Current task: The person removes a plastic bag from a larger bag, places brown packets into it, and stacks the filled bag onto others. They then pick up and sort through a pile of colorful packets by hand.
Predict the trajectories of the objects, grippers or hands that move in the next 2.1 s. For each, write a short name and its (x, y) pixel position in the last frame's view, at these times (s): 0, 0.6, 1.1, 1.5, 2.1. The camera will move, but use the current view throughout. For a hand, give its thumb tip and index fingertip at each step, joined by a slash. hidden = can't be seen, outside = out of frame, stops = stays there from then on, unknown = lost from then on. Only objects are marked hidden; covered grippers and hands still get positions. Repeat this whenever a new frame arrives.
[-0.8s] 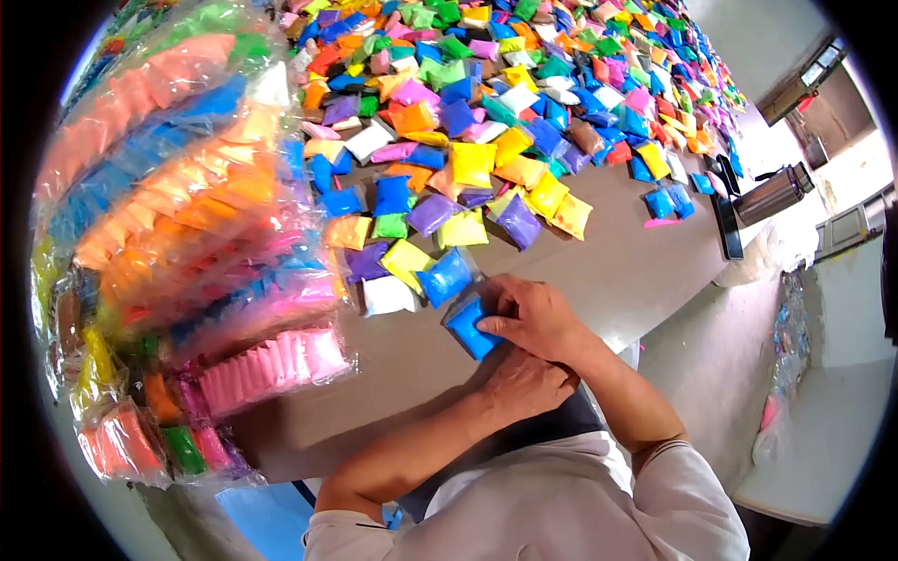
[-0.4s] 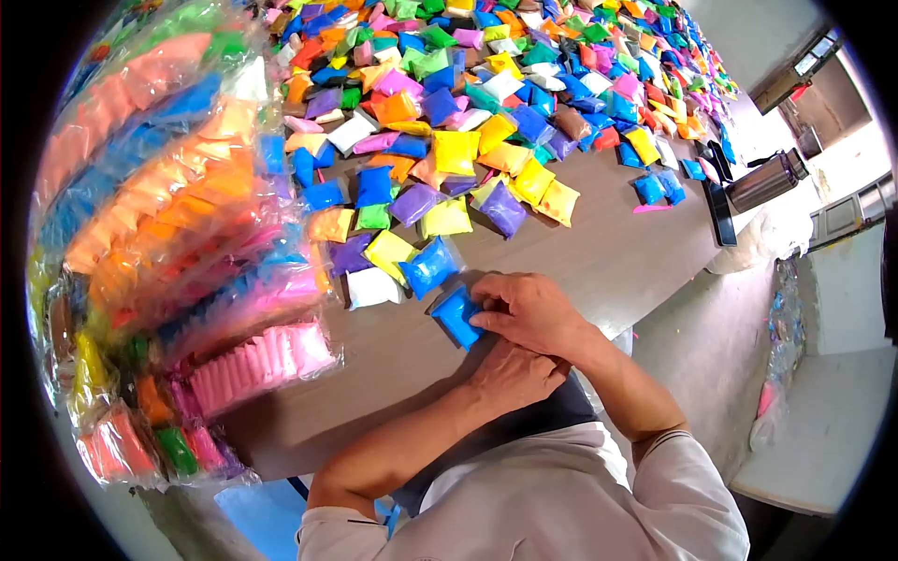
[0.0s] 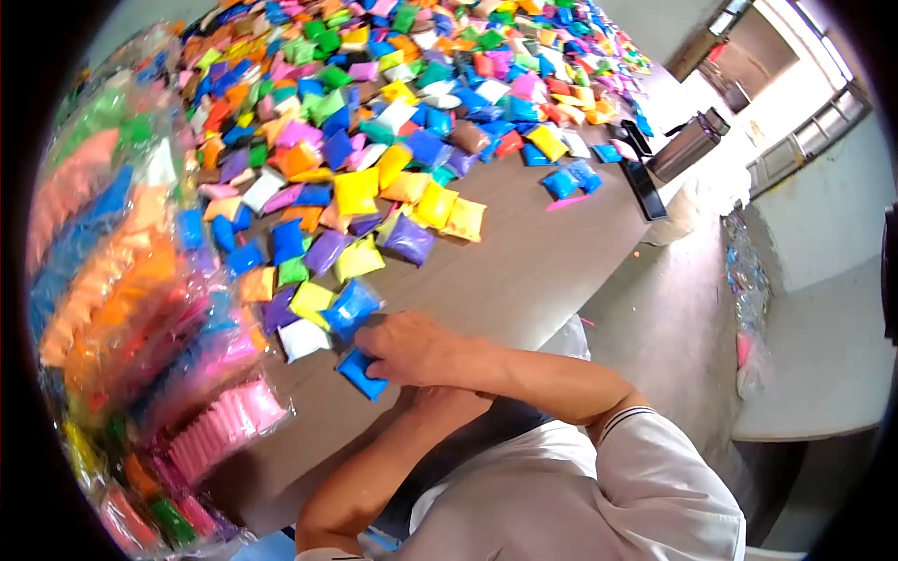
blue clay packet: (560, 184) (561, 184) (538, 223) (489, 322) (495, 333)
left hand: (494, 379)/(485, 347) (503, 370)/(485, 377) (500, 366)/(485, 375) (505, 363)/(483, 374) (499, 354)/(483, 367)
right hand: (373, 369)/(373, 352) (575, 182)/(583, 192) (540, 217)/(541, 208) (496, 320)/(489, 302) (494, 342)/(492, 345)

